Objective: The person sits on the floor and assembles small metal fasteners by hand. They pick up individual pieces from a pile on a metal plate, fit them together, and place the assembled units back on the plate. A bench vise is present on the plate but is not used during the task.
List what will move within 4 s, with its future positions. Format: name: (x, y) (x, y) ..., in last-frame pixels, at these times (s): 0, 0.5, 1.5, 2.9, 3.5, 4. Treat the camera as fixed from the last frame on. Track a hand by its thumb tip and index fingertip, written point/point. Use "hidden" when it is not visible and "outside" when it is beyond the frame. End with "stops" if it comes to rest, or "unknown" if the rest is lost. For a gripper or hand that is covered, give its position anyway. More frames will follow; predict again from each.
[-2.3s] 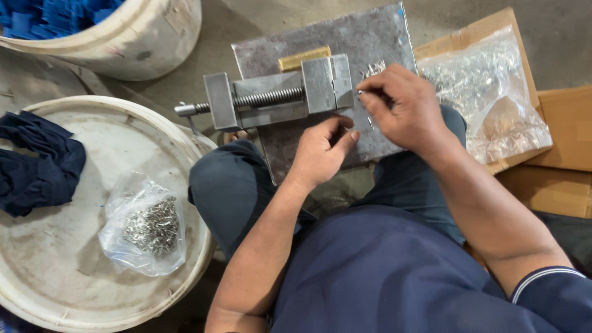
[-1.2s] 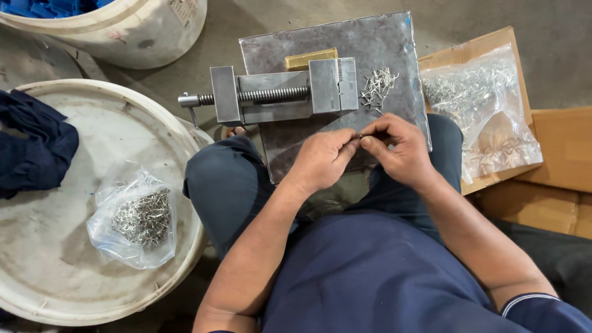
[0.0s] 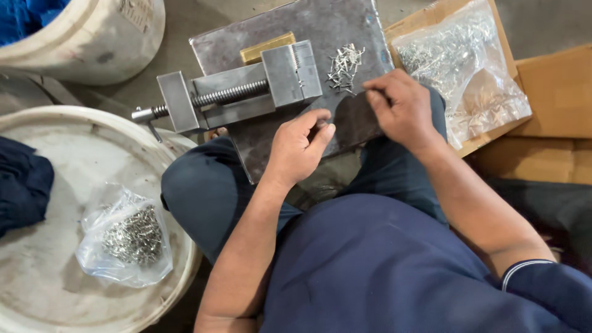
small metal pin: hidden (344, 88) (330, 102) hidden hidden hidden
right hand: (369, 90)/(367, 83) (349, 92)/(352, 88) (338, 101)/(340, 98) (359, 93)/(355, 79) (341, 109)/(343, 76) (371, 107)/(371, 97)

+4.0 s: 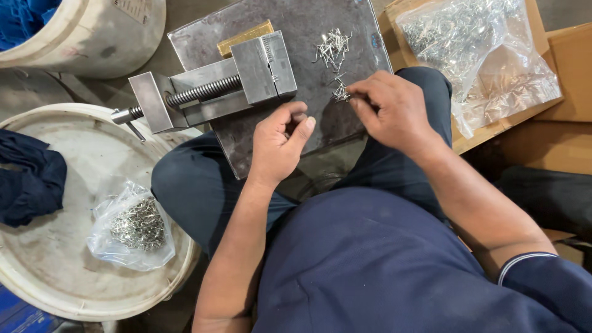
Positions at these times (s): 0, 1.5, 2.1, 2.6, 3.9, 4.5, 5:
small metal pin: hidden (327, 117) (320, 119) (318, 120) (293, 98) (279, 87) (274, 81)
left hand: (312, 121)/(308, 109) (320, 123)/(319, 112) (309, 120)/(312, 133) (307, 122)/(313, 133) (284, 111)/(296, 124) (289, 112)/(301, 104) (290, 113)/(300, 100)
right hand: (354, 99)/(353, 89) (341, 109)/(340, 112) (327, 120)/(329, 114) (323, 120)/(324, 116) (303, 103)/(301, 93) (288, 89)/(287, 81) (290, 82)/(286, 71)

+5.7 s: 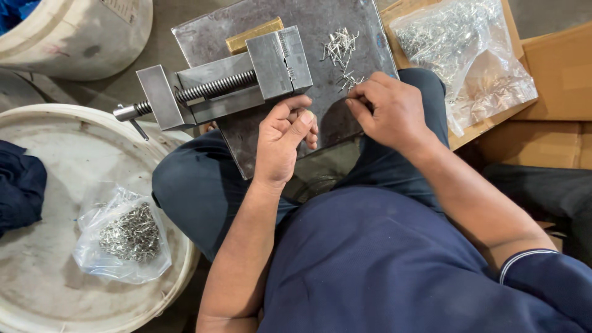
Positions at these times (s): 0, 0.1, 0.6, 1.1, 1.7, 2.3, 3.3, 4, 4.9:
small metal pin: (349, 92) (348, 90) (325, 117) (296, 77) (293, 78) hidden hidden hidden hidden
small metal pin: hidden hidden hidden hidden hidden hidden (325, 118) (296, 79) hidden
left hand: (307, 116)/(310, 102) (310, 116)/(314, 101) (319, 117)/(324, 127) (313, 113)/(320, 109) (316, 114)/(320, 106) (311, 116)/(313, 105) (318, 116)/(325, 124) (314, 117)/(321, 115) (313, 122)/(317, 115)
right hand: (349, 102)/(354, 97) (347, 102)/(354, 98) (330, 117)/(332, 114) (305, 78)/(309, 71) (302, 79)/(304, 69) (360, 92)/(361, 84) (334, 117)/(333, 115) (304, 82)/(307, 70) (362, 63)/(361, 53)

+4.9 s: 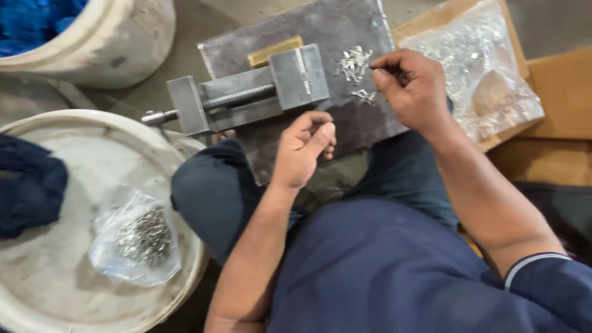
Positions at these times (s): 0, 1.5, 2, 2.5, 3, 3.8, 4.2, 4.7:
small metal pin: hidden (343, 122) (326, 103) (315, 94) hidden hidden hidden hidden
small metal pin: hidden hidden hidden hidden hidden (351, 107) (350, 107) (340, 125)
left hand: (329, 130)/(332, 124) (335, 123)/(340, 129) (320, 119)/(329, 120) (326, 120)/(331, 117) (324, 125)/(327, 119) (329, 127)/(330, 120) (331, 127)/(332, 118) (333, 125)/(340, 132)
right hand: (376, 75)/(375, 66) (354, 118)/(353, 120) (335, 103)/(338, 96) (322, 95)/(324, 87) (372, 87)/(374, 78) (360, 111)/(360, 108) (358, 116)/(361, 113) (346, 129)/(347, 123)

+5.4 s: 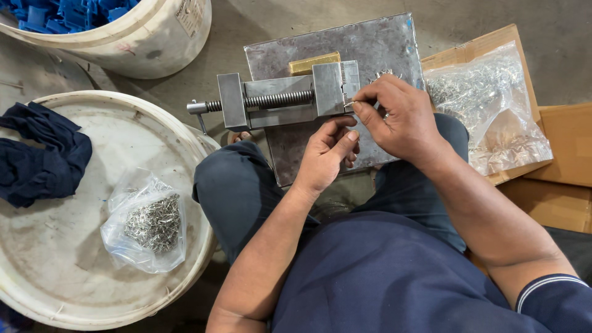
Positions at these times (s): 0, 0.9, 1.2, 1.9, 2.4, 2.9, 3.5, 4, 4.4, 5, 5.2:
small metal pin: hidden hidden (388, 118) (348, 129) (323, 136) (340, 118) (373, 109) (353, 123) (354, 117) stops
left hand: (353, 134)/(356, 123) (349, 137)/(350, 126) (351, 138)/(352, 126) (319, 140)/(320, 144) (310, 124)/(311, 129) (321, 113)/(329, 120) (364, 145)/(363, 133) (363, 150)/(363, 141) stops
right hand: (356, 104)/(359, 100) (402, 124)/(405, 116) (391, 119)/(394, 116) (352, 139)/(341, 143) (357, 146)/(354, 139) (364, 128)/(359, 120) (380, 108)/(382, 101) (361, 123)/(365, 118) (359, 119)/(365, 113) stops

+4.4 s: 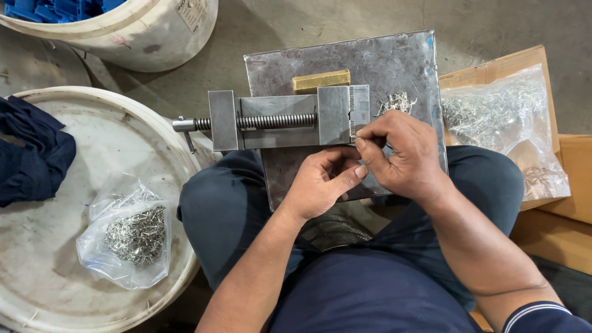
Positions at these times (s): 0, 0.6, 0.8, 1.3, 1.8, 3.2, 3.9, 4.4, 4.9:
small metal pin: hidden hidden hidden hidden (389, 155) (346, 131) hidden hidden hidden
left hand: (363, 170)/(366, 159) (366, 171)/(367, 159) (365, 170)/(367, 160) (354, 168)/(356, 158) (355, 170)/(352, 161) (347, 154)/(351, 137) (352, 162)/(353, 142) (346, 161)/(346, 143) (348, 162)/(347, 145)
right hand: (358, 139)/(366, 134) (358, 139)/(365, 134) (358, 141)/(365, 134) (399, 132)/(400, 125) (395, 161)/(398, 155) (357, 132)/(360, 127) (381, 129)/(385, 118) (382, 140)/(386, 135) (389, 151)/(393, 140)

